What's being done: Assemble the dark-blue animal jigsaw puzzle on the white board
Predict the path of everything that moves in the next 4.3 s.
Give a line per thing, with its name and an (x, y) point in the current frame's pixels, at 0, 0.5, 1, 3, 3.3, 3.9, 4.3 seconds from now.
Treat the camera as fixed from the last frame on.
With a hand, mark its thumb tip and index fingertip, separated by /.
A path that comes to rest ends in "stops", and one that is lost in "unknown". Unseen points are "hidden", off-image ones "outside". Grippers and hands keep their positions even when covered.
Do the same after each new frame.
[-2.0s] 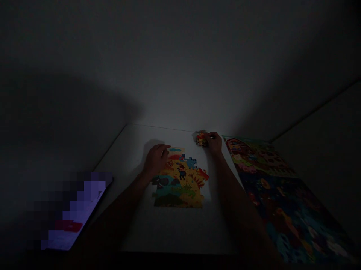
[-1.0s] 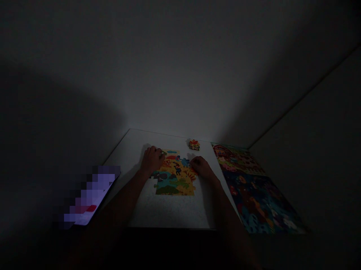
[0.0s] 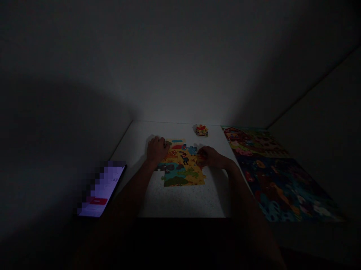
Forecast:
green and yellow patterned puzzle piece: (166, 146) (165, 145) (165, 145) (183, 133) (198, 126) stops
left hand: (168, 143)/(165, 145) (168, 139)/(163, 147) (167, 140)/(160, 147) (186, 136)/(185, 130) (201, 125)/(199, 120) (201, 126)/(198, 125) (186, 131)/(186, 131)
right hand: (199, 165)/(197, 154) (197, 163)/(199, 156) (201, 164)/(197, 155) (192, 155)/(194, 145) stops

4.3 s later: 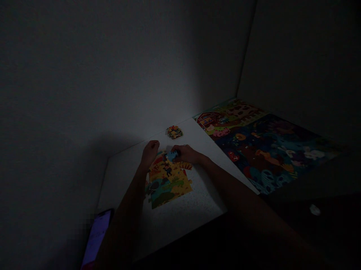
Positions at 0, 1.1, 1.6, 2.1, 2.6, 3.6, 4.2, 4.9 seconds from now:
light-blue puzzle piece: (172, 155) (176, 133) (174, 129) stops
teal and yellow puzzle piece: (143, 192) (143, 192) (143, 192) (143, 192) (143, 192) (141, 186) (150, 155) (168, 128)
orange tiger-striped puzzle piece: (186, 165) (186, 165) (186, 165) (186, 165) (186, 165) (186, 165) (187, 162) (181, 159)
left hand: (158, 143)/(159, 143) (154, 163)/(155, 157) (153, 162)/(154, 158) (151, 162)/(154, 159) (145, 173)/(147, 169) (149, 186)/(146, 179) (158, 154)/(156, 149) (170, 130)/(169, 125)
right hand: (174, 161)/(171, 154) (172, 133)/(178, 132) (172, 128)/(178, 127) (174, 129)/(180, 126) (182, 134)/(185, 132) (189, 166)/(182, 159) (185, 161)/(185, 157) (178, 157)/(177, 154)

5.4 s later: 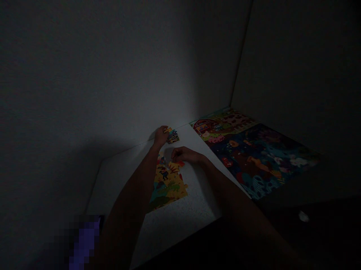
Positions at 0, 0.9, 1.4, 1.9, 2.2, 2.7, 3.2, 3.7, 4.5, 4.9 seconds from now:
teal and yellow puzzle piece: (170, 131) (164, 137) hidden hidden hidden hidden hidden hidden hidden hidden
orange tiger-striped puzzle piece: (178, 163) (175, 159) (172, 137) stops
left hand: (167, 132)/(168, 127) (155, 163)/(156, 158) (153, 163)/(155, 155) (154, 163)/(157, 157) (151, 162)/(155, 156) (147, 162)/(151, 157) (146, 164)/(149, 162) (149, 163)/(146, 162) (149, 162)/(148, 157) (149, 163)/(149, 157)
right hand: (174, 162)/(173, 159) (172, 156)/(174, 153) (171, 132)/(175, 131) (168, 129)/(171, 127) (170, 130)/(172, 127) (171, 128)/(172, 128) (170, 167)/(173, 164) (179, 181)/(174, 171) stops

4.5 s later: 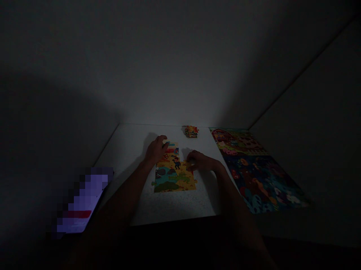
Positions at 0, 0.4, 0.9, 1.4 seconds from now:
right hand: (188, 171)/(187, 163) (188, 170)/(188, 162) (188, 169)/(189, 160) (187, 163)/(185, 160)

